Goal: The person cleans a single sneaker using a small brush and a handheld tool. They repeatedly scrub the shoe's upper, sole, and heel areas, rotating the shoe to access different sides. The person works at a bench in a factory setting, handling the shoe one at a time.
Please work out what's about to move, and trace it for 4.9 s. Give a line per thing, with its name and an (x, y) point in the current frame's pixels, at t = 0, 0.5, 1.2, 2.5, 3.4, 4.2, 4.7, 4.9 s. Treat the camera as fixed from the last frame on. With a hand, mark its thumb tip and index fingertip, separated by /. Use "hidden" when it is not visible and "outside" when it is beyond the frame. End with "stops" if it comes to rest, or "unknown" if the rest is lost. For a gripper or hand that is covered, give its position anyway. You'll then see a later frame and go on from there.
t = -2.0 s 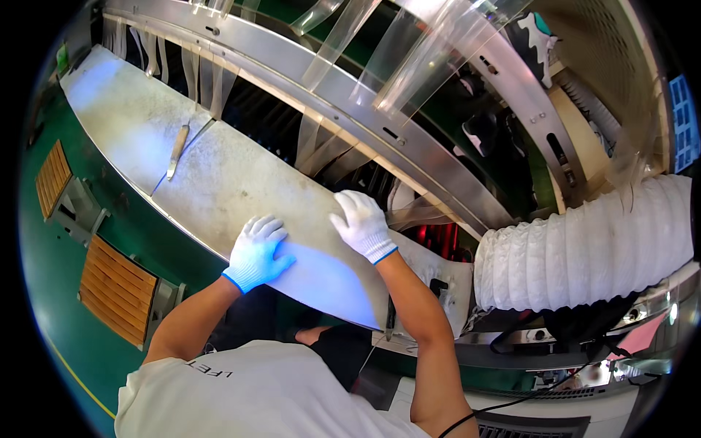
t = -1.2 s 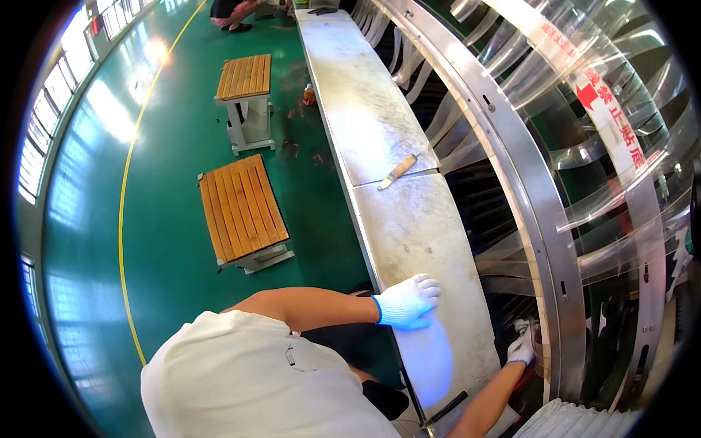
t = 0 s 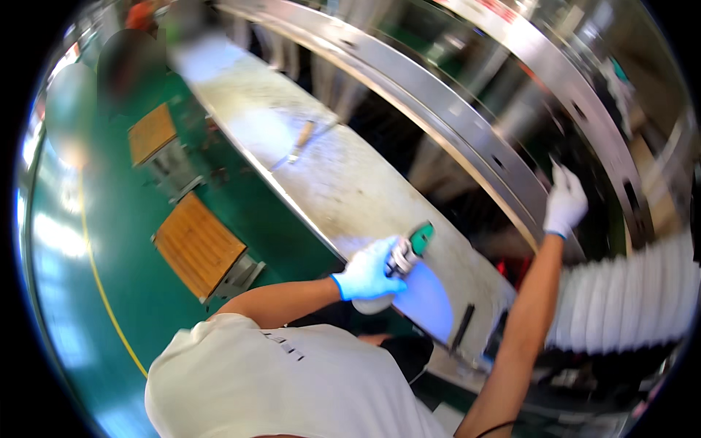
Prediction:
white and grey sneaker upper on a green last: (398, 264) (391, 271) (458, 315) (451, 318) (461, 322) (457, 313) (449, 313) (449, 309)
black shoe sole with pink tread: (559, 162) (433, 297) (433, 357) (435, 352) (409, 338) (396, 315) (394, 320) (395, 313)
left hand: (402, 285)/(398, 239) (341, 311)/(361, 290) (436, 319)/(447, 295) (421, 356)/(407, 343) (405, 351)/(420, 325) (397, 330)/(409, 302) (399, 320)/(409, 292) (396, 317)/(406, 290)
right hand: (560, 168)/(562, 166) (391, 340)/(409, 331) (440, 344)/(454, 331) (418, 348)/(437, 352) (392, 337)/(445, 322) (378, 310)/(426, 296) (371, 321)/(417, 310) (380, 312)/(424, 305)

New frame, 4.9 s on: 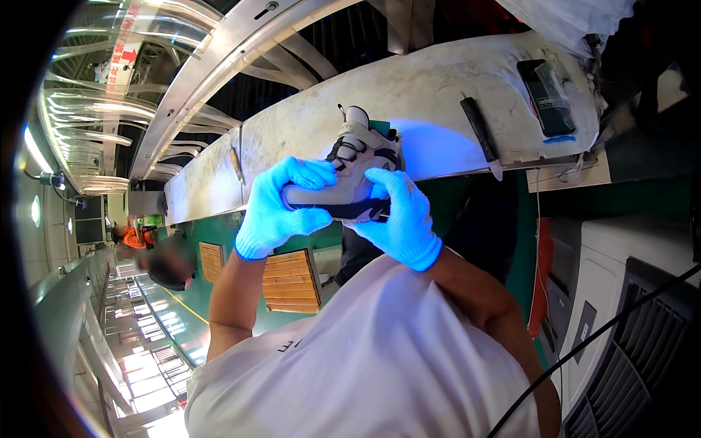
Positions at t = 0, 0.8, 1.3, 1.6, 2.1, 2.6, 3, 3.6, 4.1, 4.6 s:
white and grey sneaker upper on a green last: (353, 164) (344, 153) (336, 147) (343, 143) (349, 144) (344, 146) (347, 147) (350, 143) (393, 133) (403, 137)
black shoe sole with pink tread: (348, 210) (330, 195) (322, 182) (331, 175) (336, 177) (332, 184) (333, 187) (326, 187) (383, 172) (424, 166)
left hand: (330, 220)/(317, 188) (317, 210)/(304, 175) (312, 194)/(305, 155) (334, 195)/(316, 146) (328, 195)/(314, 148) (326, 178)/(323, 156) (335, 185)/(324, 158) (361, 179)/(323, 155) (299, 196)/(345, 135) (410, 208)/(390, 195)
right hand: (347, 218)/(369, 173) (337, 211)/(352, 152) (329, 197)/(341, 140) (334, 194)/(357, 139) (350, 190)/(370, 146) (345, 194)/(357, 148) (343, 197)/(361, 149) (341, 195)/(355, 144) (390, 199)/(417, 154) (417, 211)/(443, 161)

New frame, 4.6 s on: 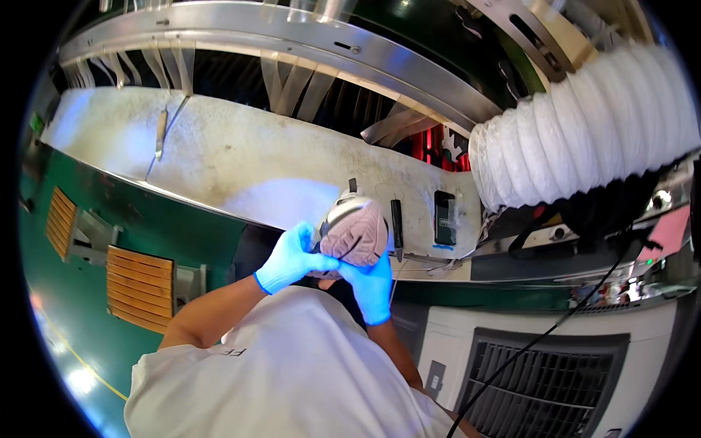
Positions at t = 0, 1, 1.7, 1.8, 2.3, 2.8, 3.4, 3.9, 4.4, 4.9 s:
white and grey sneaker upper on a green last: (348, 205) (319, 232) (337, 237) (340, 248) (336, 245) (351, 235) (340, 209) (341, 211) (343, 207) (343, 200)
black shoe sole with pink tread: (355, 233) (322, 294) (346, 296) (332, 289) (333, 293) (378, 290) (341, 254) (344, 244) (345, 245) (346, 238)
left hand: (334, 261)/(313, 245) (303, 299)/(301, 282) (341, 309)/(343, 279) (341, 301)/(342, 260) (320, 307)/(315, 285) (367, 289)/(366, 263) (333, 263)/(350, 240) (324, 253)/(322, 229) (331, 251)/(332, 225) (334, 257)/(346, 222)
right hand: (340, 265)/(366, 234) (300, 309)/(315, 262) (322, 311)/(344, 274) (321, 314)/(350, 267) (318, 307)/(343, 259) (364, 297)/(384, 267) (346, 261)/(354, 246) (339, 255)/(360, 243) (337, 257)/(368, 226) (347, 259)/(358, 235)

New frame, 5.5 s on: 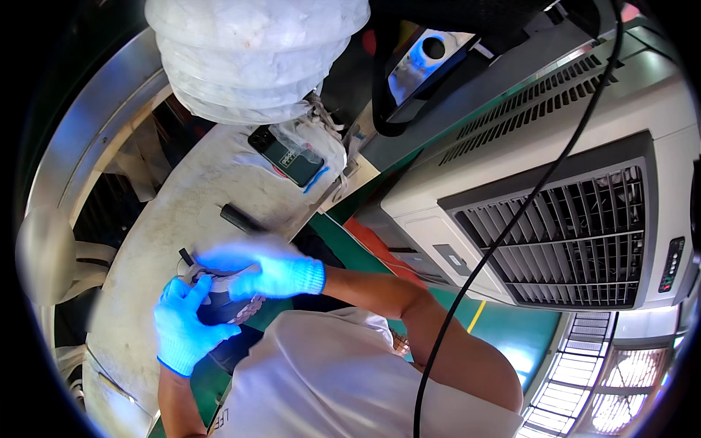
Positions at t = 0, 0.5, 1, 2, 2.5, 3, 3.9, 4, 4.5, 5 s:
white and grey sneaker upper on a green last: (208, 279) (194, 285) (188, 291) (187, 294) (196, 286) (189, 289) (191, 263) (191, 258) (190, 301) (174, 304)
black shoe sole with pink tread: (232, 310) (239, 302) (235, 302) (243, 299) (244, 293) (228, 302) (209, 240) (213, 230) (218, 263) (217, 301)
black-handled blade tool: (243, 221) (243, 221) (226, 241) (221, 245) (235, 186) (245, 206) stops
left hand: (233, 330)/(207, 285) (246, 315)/(202, 275) (245, 307)/(204, 279) (254, 308)/(220, 287) (246, 312)/(209, 284) (242, 310)/(215, 286) (197, 329)/(155, 271) (206, 321)/(160, 267) (213, 326)/(159, 281) (190, 338)/(157, 272)
right hand: (234, 301)/(215, 258) (225, 216)/(238, 217) (196, 209)/(206, 223) (182, 228)/(196, 234) (223, 197)/(221, 171) (250, 327)/(226, 292) (201, 199)/(182, 221) (203, 196)/(183, 213) (242, 276)/(197, 224) (220, 321)/(197, 295)

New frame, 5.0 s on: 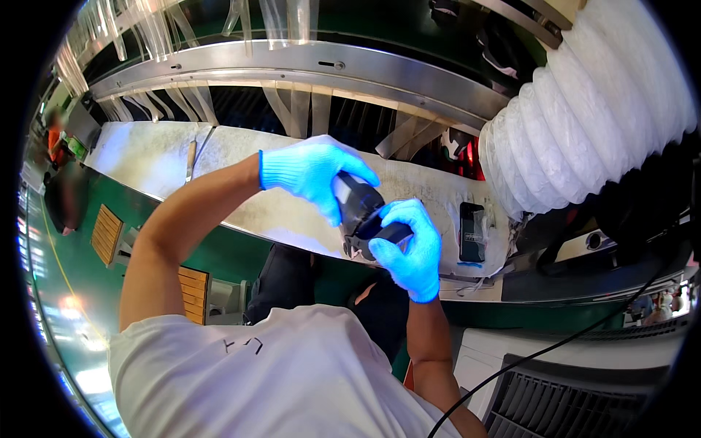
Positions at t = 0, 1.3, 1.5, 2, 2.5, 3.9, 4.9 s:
white and grey sneaker upper on a green last: (357, 204) (315, 275) (315, 275) (314, 276) (313, 276) (299, 229) (272, 204)
black shoe sole with pink tread: (388, 235) (307, 310) (306, 310) (306, 306) (302, 300) (296, 267) (279, 238)
black-handled blade tool: (424, 227) (424, 227) (424, 227) (424, 227) (424, 227) (422, 219) (285, 198)
left hand: (335, 225)/(372, 182) (303, 314)/(299, 292) (304, 318)/(296, 295) (296, 315)/(289, 289) (300, 309)/(301, 271) (288, 281)/(274, 213) (285, 257)/(276, 186)
right hand: (371, 243)/(383, 219) (309, 325)/(318, 297) (307, 325)/(316, 295) (302, 315)/(313, 293) (308, 311)/(315, 288) (409, 220)/(436, 202) (317, 145)/(298, 171)

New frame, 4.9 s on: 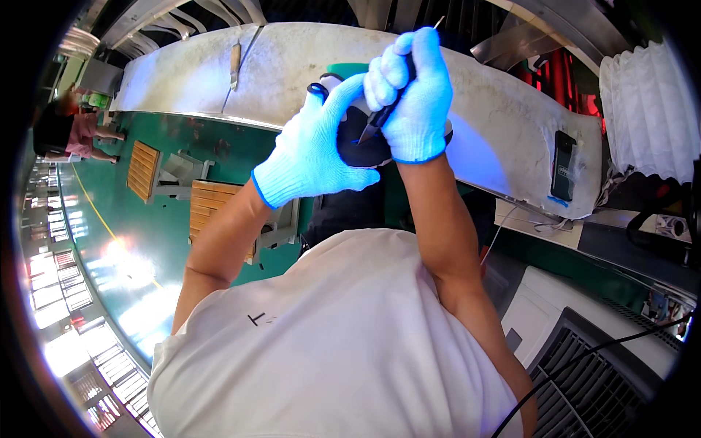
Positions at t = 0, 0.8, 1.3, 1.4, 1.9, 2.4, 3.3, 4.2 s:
white and grey sneaker upper on a green last: (356, 104) (373, 107) (362, 109) (360, 110) (358, 101) (381, 93) (419, 121) (425, 121)
black shoe sole with pink tread: (364, 148) (371, 148) (364, 148) (368, 148) (370, 141) (401, 126) (414, 148) (428, 157)
black-handled blade tool: (394, 93) (441, 111) (432, 101) (431, 102) (422, 80) (498, 164) (475, 136) (472, 111)
left hand: (370, 173)/(363, 81) (370, 178)/(370, 96) (360, 173)/(346, 91) (360, 162)/(343, 90) (354, 135)/(344, 82) (379, 134)/(383, 86) (386, 155)/(408, 99) (416, 162)/(420, 112)
right hand: (431, 31)/(403, 60) (489, 68)/(456, 80) (452, 59)/(423, 82) (447, 59)/(419, 82) (410, 39)/(410, 62) (499, 134)/(495, 141) (448, 112)/(456, 127) (505, 87)/(474, 94)

